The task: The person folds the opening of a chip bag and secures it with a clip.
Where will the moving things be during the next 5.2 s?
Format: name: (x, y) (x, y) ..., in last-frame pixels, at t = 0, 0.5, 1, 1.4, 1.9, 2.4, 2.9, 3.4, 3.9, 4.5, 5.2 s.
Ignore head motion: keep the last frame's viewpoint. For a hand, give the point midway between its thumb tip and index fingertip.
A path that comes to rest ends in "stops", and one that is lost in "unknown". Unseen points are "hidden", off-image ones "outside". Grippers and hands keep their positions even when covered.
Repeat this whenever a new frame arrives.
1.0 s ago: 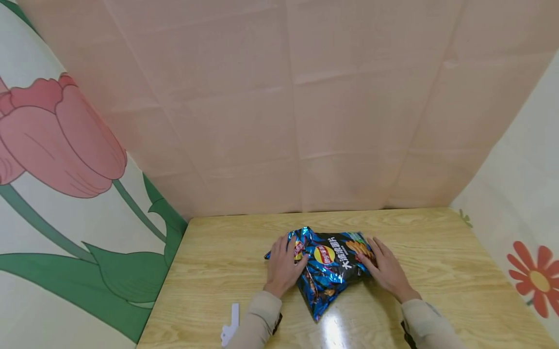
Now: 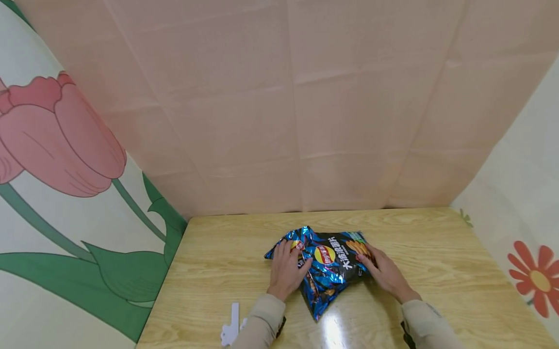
blue and black chip bag: (340, 259) (339, 259) (341, 262) (344, 266) (347, 271) (348, 276) (347, 278) (348, 283) (347, 288) (344, 294) (343, 298)
left hand: (316, 256) (317, 257) (320, 256) (322, 257) (324, 257) (326, 258) (326, 259) (326, 261) (326, 263) (324, 264) (322, 261)

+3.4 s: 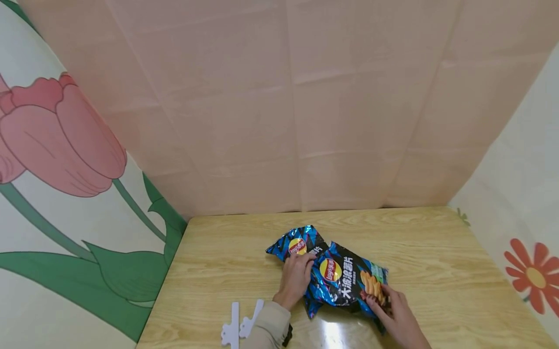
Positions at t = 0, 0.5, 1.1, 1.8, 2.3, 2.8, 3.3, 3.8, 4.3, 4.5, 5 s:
blue and black chip bag: (347, 281) (346, 286) (344, 293) (342, 296) (342, 297) (343, 298) (342, 297) (342, 298) (338, 301) (337, 303) (335, 304)
right hand: (386, 291) (385, 301) (380, 310) (374, 319) (371, 320) (378, 302) (378, 291) (377, 290) (375, 295) stops

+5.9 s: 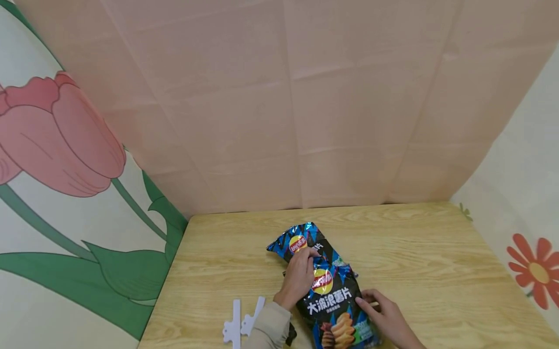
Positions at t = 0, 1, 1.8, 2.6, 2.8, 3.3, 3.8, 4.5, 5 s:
left hand: (327, 256) (338, 263) (337, 266) (333, 269) stops
right hand: (368, 295) (360, 277) (354, 276) (357, 283) (357, 284) (361, 291) stops

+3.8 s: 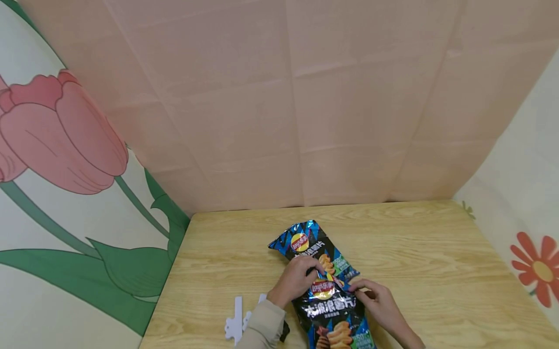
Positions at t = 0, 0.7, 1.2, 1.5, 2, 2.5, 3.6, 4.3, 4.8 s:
left hand: (332, 273) (335, 270) (334, 270) (334, 270) (336, 271) (335, 271) (324, 268) (299, 274) (288, 279)
right hand: (362, 290) (358, 290) (360, 290) (359, 288) (352, 281) stops

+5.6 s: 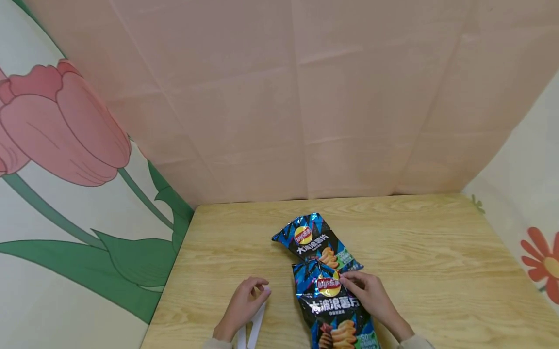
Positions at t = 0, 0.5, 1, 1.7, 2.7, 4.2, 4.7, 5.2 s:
white plastic bag clip: (258, 318) (258, 318) (258, 318) (258, 318) (258, 316) (263, 307) (265, 294) (267, 289)
left hand: (279, 288) (275, 296) (272, 303) (267, 306) (270, 308) (274, 296) (275, 286) (275, 282)

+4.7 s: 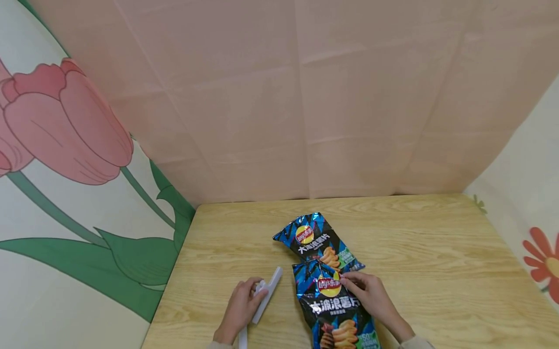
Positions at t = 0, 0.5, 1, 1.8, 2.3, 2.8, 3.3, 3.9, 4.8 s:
white plastic bag clip: (266, 294) (267, 288) (268, 281) (272, 271) (278, 266) (283, 261) (290, 258) (297, 254) (307, 254)
left hand: (276, 286) (276, 282) (277, 276) (281, 265) (287, 261) (292, 257) (300, 254) (308, 249) (318, 248)

